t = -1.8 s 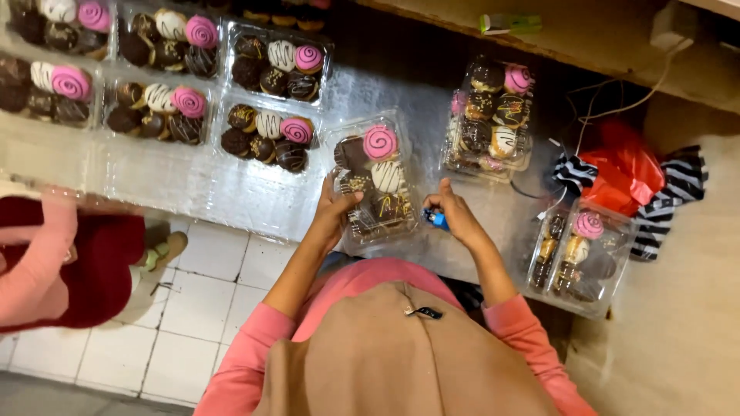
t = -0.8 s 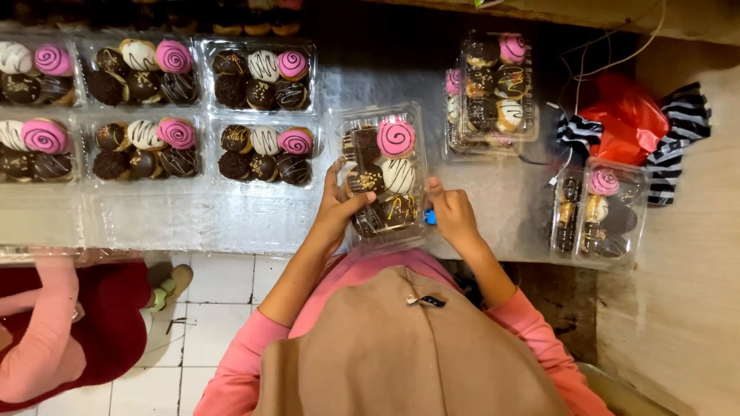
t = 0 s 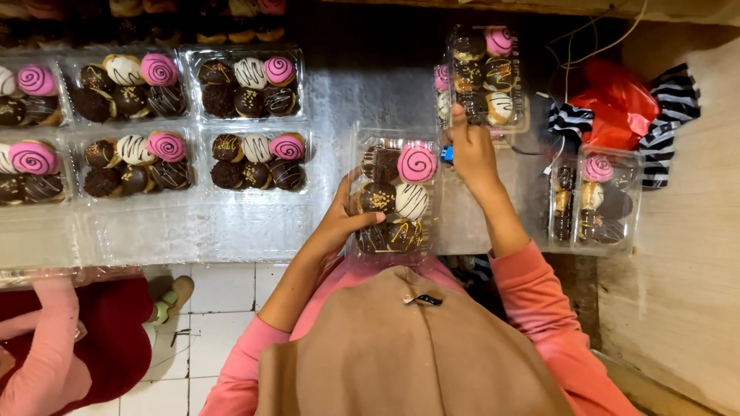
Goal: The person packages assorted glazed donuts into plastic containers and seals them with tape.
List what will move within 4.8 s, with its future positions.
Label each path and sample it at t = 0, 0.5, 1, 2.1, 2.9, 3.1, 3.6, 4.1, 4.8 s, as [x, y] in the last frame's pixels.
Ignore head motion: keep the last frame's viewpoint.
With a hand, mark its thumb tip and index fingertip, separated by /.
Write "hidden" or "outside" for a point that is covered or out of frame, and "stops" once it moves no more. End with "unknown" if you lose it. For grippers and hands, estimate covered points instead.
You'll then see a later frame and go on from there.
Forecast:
blue stapler: [447, 154] [457, 159] [472, 162] [440, 208] [442, 162] [439, 163] [443, 200] [436, 240] [447, 237]
clear plastic box of donuts: [395, 194] [395, 145] [362, 181] [385, 175] [383, 195] [382, 196] [367, 169] [398, 122] [394, 118]
left hand: [380, 218]/[364, 167] [320, 211]/[329, 145] [310, 171]/[324, 118] [301, 141]/[352, 127] [372, 211]/[359, 146] [372, 210]/[359, 146] [364, 166]/[340, 143] [375, 119]/[352, 98] [238, 267]/[230, 269]
right hand: [458, 108]/[445, 151] [486, 109]/[455, 139] [496, 111]/[450, 157] [441, 171]/[446, 206] [457, 118]/[442, 155] [452, 120]/[440, 156] [451, 160]/[436, 193] [441, 200]/[425, 233] [446, 190]/[431, 227]

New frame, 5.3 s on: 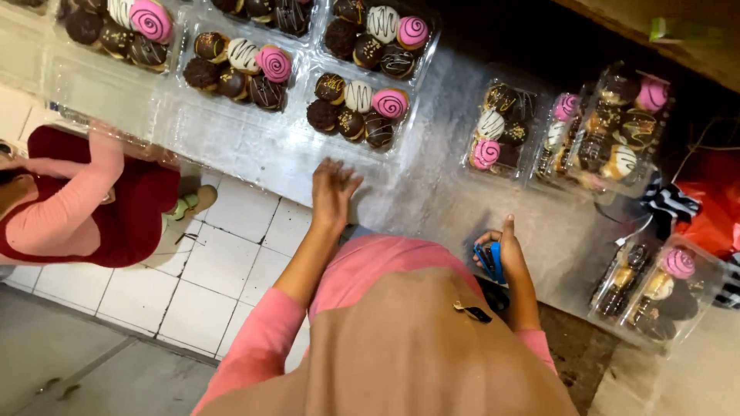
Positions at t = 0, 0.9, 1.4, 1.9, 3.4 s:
blue stapler: [491, 261] [470, 242] [487, 218] [490, 205] [555, 192]
clear plastic box of donuts: [356, 111] [357, 131] [381, 127] [411, 141] [480, 209]
left hand: [326, 167]/[329, 161] [333, 154]/[346, 131] [347, 165]/[352, 138] [395, 167]/[384, 122] [464, 228]/[469, 167]
right hand: [513, 217]/[479, 245] [489, 195]/[450, 217] [553, 174]/[494, 141] [524, 167]/[478, 198] [605, 155]/[549, 187]

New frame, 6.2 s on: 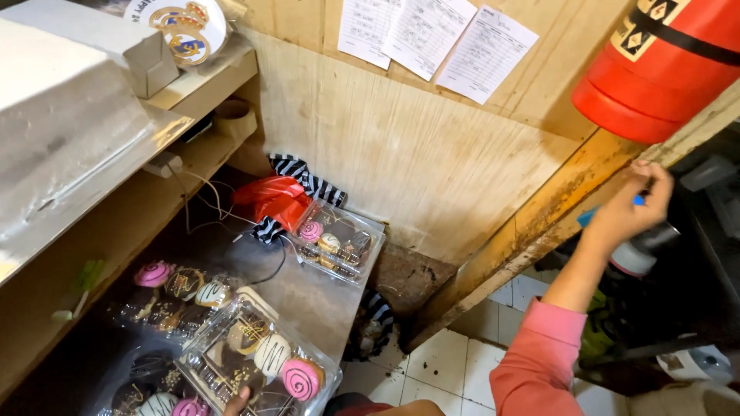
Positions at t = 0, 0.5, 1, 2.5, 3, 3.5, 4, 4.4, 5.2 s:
blue stapler: [601, 213] [564, 211] [354, 358] [275, 396] [279, 402] [183, 413] [198, 401] [272, 409] [277, 335]
clear plastic box of donuts: hidden [249, 368] [204, 394] outside outside outside outside outside outside
right hand: [640, 169]/[637, 166] [614, 185]/[626, 181] [330, 311]/[324, 339] [238, 403]/[270, 385] [240, 388]/[282, 394] [123, 409]/[184, 402] [152, 392]/[209, 390] [236, 406]/[266, 400] [269, 281]/[252, 324]

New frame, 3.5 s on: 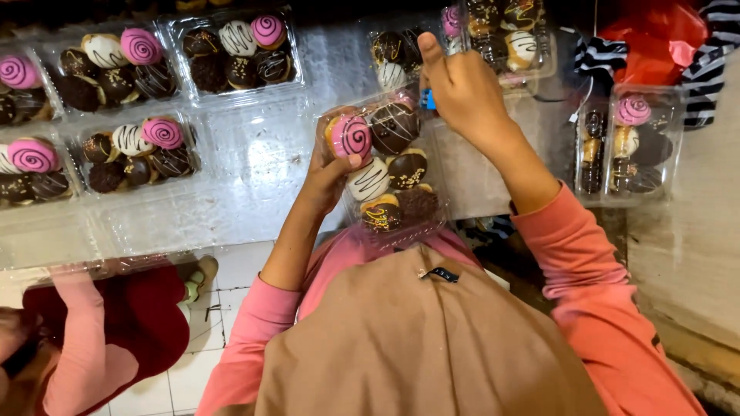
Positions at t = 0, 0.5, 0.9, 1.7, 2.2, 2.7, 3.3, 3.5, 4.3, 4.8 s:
blue stapler: [429, 101] [431, 107] [454, 180] [519, 144] [508, 146] [507, 153] [507, 189] [490, 174] [459, 216] [438, 213]
clear plastic box of donuts: [383, 168] [372, 158] [369, 144] [355, 140] [386, 163] [393, 165] [381, 159] [374, 156] [391, 52] [372, 53]
left hand: [359, 161]/[346, 113] [361, 161]/[349, 118] [347, 160]/[329, 112] [344, 181]/[291, 138] [384, 213]/[326, 170] [387, 211]/[339, 160] [372, 196]/[327, 143] [367, 189]/[321, 140] [371, 27]/[363, 38] [284, 187]/[290, 183]
right hand: [426, 42]/[429, 94] [432, 58]/[437, 110] [452, 145]/[451, 169] [584, 97]/[528, 111] [564, 119]/[526, 119] [551, 104]/[513, 117] [498, 169]/[490, 158] [458, 181]/[463, 169] [457, 183]/[439, 188] [427, 188]/[412, 192]

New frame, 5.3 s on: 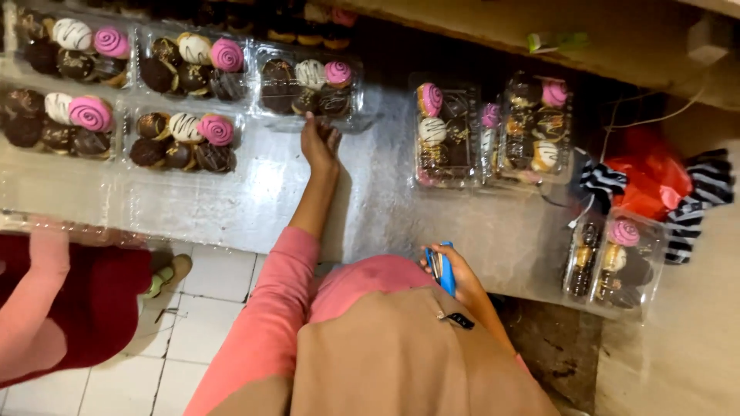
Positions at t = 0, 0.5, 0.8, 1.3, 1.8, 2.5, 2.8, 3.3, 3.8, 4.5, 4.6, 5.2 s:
blue stapler: [442, 269] [444, 266] [445, 250] [459, 218] [456, 234] [475, 205] [486, 182] [505, 177] [505, 207] [491, 240] [487, 235] [468, 211]
clear plastic box of donuts: [306, 87] [312, 127] [330, 159] [394, 168] [408, 188] [425, 208] [424, 216] [455, 157] [412, 176] [424, 222] stops
left hand: [308, 116]/[318, 119] [314, 137]/[312, 136] [307, 172]/[314, 165] [366, 201]/[362, 162] [385, 214]/[379, 171] [398, 234]/[402, 182] [397, 240]/[402, 187] [323, 203]/[375, 151] [350, 185]/[349, 116] [403, 195]/[433, 148] [408, 198]/[439, 152] [412, 195]/[440, 143]
right hand: [437, 246]/[423, 249] [448, 236]/[427, 248] [463, 220]/[444, 222] [470, 196]/[451, 212] [459, 201]/[461, 227] [489, 170]/[492, 208] [506, 138]/[498, 186] [541, 139]/[511, 167] [538, 168]/[492, 197] [470, 215]/[487, 228] [464, 210]/[496, 229] [463, 212]/[488, 224]

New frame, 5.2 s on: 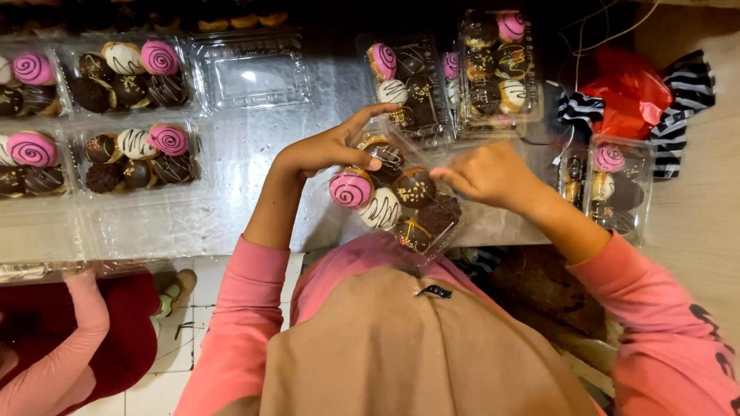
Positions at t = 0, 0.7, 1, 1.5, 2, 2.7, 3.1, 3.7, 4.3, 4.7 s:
blue stapler: [440, 172] [410, 146] [423, 130] [545, 170] [486, 206] [483, 213] [485, 211] [480, 218] [412, 203] [419, 192]
clear plastic box of donuts: [395, 194] [405, 200] [400, 186] [355, 79] [415, 76] stops
clear plastic box of donuts: [240, 14] [240, 14] [240, 14] [240, 14] [240, 14] [242, 8] [292, 86] [294, 114] [317, 143] [357, 154]
left hand: [378, 167]/[399, 106] [384, 169]/[400, 113] [371, 160]/[389, 110] [319, 109]/[307, 94] [397, 112]/[381, 101] [300, 128]/[287, 103] [283, 176]/[285, 165] [301, 113]/[272, 124] [299, 152]/[280, 133] [350, 166]/[309, 128]
right hand: [436, 174]/[466, 182] [383, 116]/[421, 132] [413, 102]/[415, 121] [607, 136]/[547, 146] [525, 176]/[484, 183] [512, 182]/[476, 189] [511, 181]/[478, 189] [497, 178]/[473, 194] [407, 170]/[403, 202] [413, 157]/[429, 188]

